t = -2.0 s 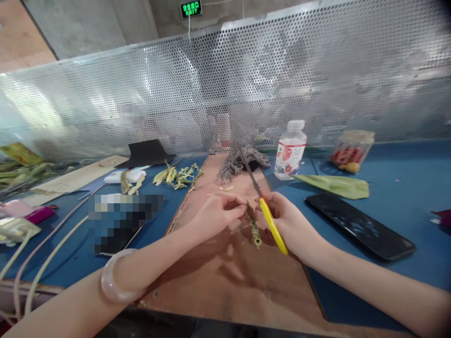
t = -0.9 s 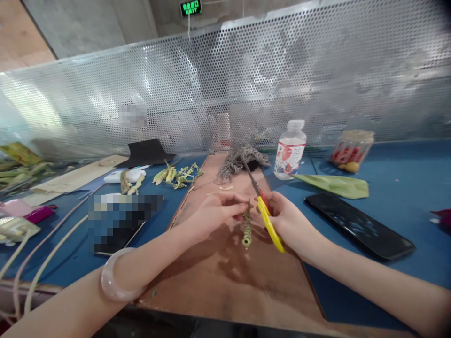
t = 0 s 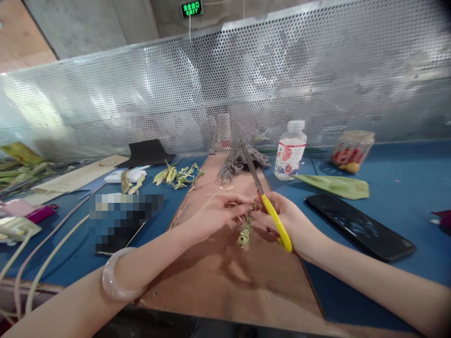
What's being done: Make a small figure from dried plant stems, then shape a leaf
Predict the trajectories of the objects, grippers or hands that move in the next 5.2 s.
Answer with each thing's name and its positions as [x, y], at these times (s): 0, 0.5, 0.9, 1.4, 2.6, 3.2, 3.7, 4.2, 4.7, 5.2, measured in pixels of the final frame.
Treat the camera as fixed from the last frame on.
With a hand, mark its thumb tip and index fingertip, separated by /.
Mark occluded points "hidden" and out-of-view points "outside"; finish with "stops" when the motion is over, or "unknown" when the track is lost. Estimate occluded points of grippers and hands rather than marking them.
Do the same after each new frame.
scissors with yellow and red handles: [264, 197] [264, 196] [268, 194] [271, 192] [272, 192] [272, 191] [279, 190] [276, 191] [274, 192] [270, 191]
small woven green plant figure: [246, 231] [246, 229] [248, 228] [251, 224] [255, 222] [255, 221] [255, 217] [254, 220] [255, 225] [251, 222]
left hand: [253, 209]/[255, 209] [253, 207]/[253, 202] [252, 208]/[256, 206] [251, 209]/[251, 209] [250, 211]/[249, 211] [251, 215]/[252, 217] [255, 219]/[257, 209] [255, 219]/[260, 220] [259, 221]/[259, 225] [258, 218]/[259, 223]
right hand: [249, 217]/[257, 204] [249, 214]/[258, 205] [252, 210]/[260, 202] [255, 206]/[262, 201] [256, 205]/[265, 201] [256, 204]/[266, 201] [259, 199]/[269, 201] [257, 202]/[264, 201] [252, 211]/[268, 195] [252, 208]/[265, 198]

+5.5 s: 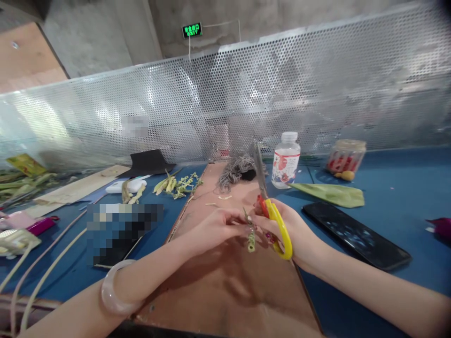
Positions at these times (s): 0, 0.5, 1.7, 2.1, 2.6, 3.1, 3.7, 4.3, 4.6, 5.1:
left hand: [254, 231]/[256, 231] [251, 226]/[252, 227] [249, 224]/[245, 227] [251, 228]/[252, 228] [252, 227]/[252, 222] [252, 227]/[253, 223] [250, 215]/[253, 225] [250, 218]/[251, 229] [251, 222]/[250, 225] [249, 214]/[247, 222]

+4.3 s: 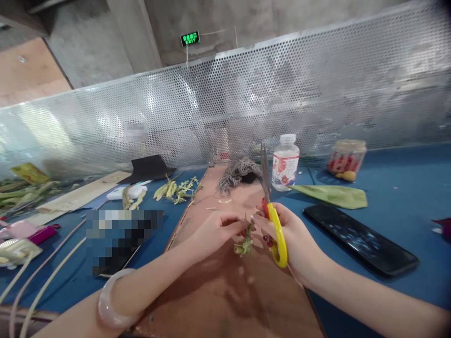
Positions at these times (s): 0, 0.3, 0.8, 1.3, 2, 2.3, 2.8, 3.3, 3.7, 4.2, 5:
scissors with yellow and red handles: [268, 204] [271, 203] [270, 203] [270, 203] [280, 198] [274, 201] [267, 209] [264, 210] [265, 209] [265, 206] [260, 210]
small woven green plant figure: [246, 240] [248, 242] [248, 241] [247, 241] [245, 234] [244, 232] [244, 232] [242, 233] [242, 232] [239, 231] [241, 242]
left hand: [250, 223]/[252, 235] [251, 227]/[250, 230] [249, 218]/[248, 227] [248, 218]/[244, 222] [251, 229]/[250, 224] [251, 227]/[247, 223] [251, 229]/[248, 225] [251, 228]/[247, 224] [249, 227]/[248, 223] [246, 225]/[246, 219] [244, 229]/[247, 229]
right hand: [252, 219]/[261, 212] [255, 216]/[263, 212] [254, 219]/[262, 211] [255, 216]/[263, 211] [261, 209]/[269, 208] [256, 211]/[266, 207] [250, 218]/[258, 209] [247, 222]/[257, 210] [247, 217]/[257, 210] [246, 217]/[257, 211] [241, 222]/[253, 214]

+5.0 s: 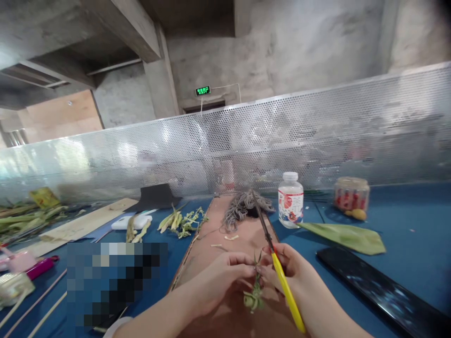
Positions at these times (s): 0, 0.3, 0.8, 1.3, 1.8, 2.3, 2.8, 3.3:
scissors with yellow and red handles: [273, 253] [270, 258] [279, 249] [278, 247] [277, 248] [284, 236] [293, 251] [294, 249]
small woven green plant figure: [254, 291] [250, 289] [256, 289] [256, 282] [253, 279] [246, 260] [237, 238] [230, 221]
left hand: [257, 274]/[260, 274] [259, 273]/[262, 274] [260, 269]/[261, 272] [261, 266]/[260, 269] [256, 259]/[257, 262] [245, 246]/[244, 246] [224, 239]/[216, 237] [216, 231]/[210, 224]
right hand: [255, 267]/[265, 256] [250, 274]/[262, 258] [262, 263]/[271, 255] [263, 262]/[271, 256] [263, 266]/[270, 253] [276, 240]/[284, 233] [290, 247]/[299, 234] [288, 237]/[295, 234]

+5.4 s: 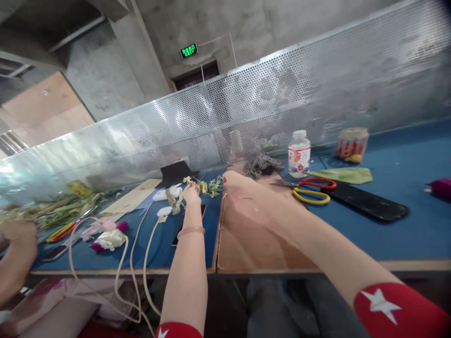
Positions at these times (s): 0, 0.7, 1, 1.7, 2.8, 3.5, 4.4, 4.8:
small woven green plant figure: hidden [202, 173] [217, 176] [212, 173] [205, 173] [196, 179] [198, 180] [202, 183]
small woven green plant figure: hidden hidden hidden hidden hidden [215, 183] [222, 183] [226, 184]
right hand: [220, 187]/[220, 184] [222, 185]/[222, 186] [223, 181]/[223, 182] [220, 170]/[217, 170] [208, 174]/[206, 175] [215, 185]/[215, 182] [232, 169]/[234, 166] [225, 178]/[226, 176]

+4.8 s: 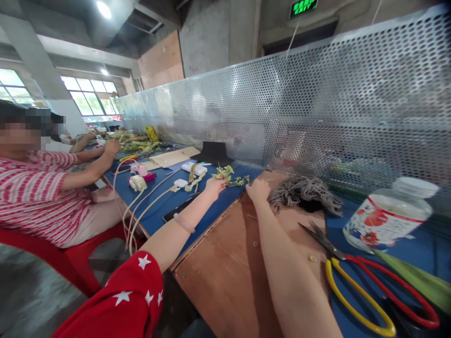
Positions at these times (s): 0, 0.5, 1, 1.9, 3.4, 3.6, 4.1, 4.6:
small woven green plant figure: [223, 174] [227, 174] [226, 173] [225, 170] [217, 168] [216, 168] [224, 169] [210, 168]
small woven green plant figure: [248, 186] [241, 174] [239, 173] [240, 158] hidden hidden hidden hidden
small woven green plant figure: hidden hidden hidden hidden [240, 178] [247, 162] [233, 168] hidden
left hand: [226, 175]/[227, 175] [234, 179]/[233, 178] unknown
right hand: [250, 180]/[254, 178] [247, 168]/[247, 166] [243, 166]/[243, 166] [236, 161]/[240, 163] [239, 177]/[241, 174] [239, 170]/[241, 168] [229, 173]/[230, 172] [227, 181]/[228, 174]

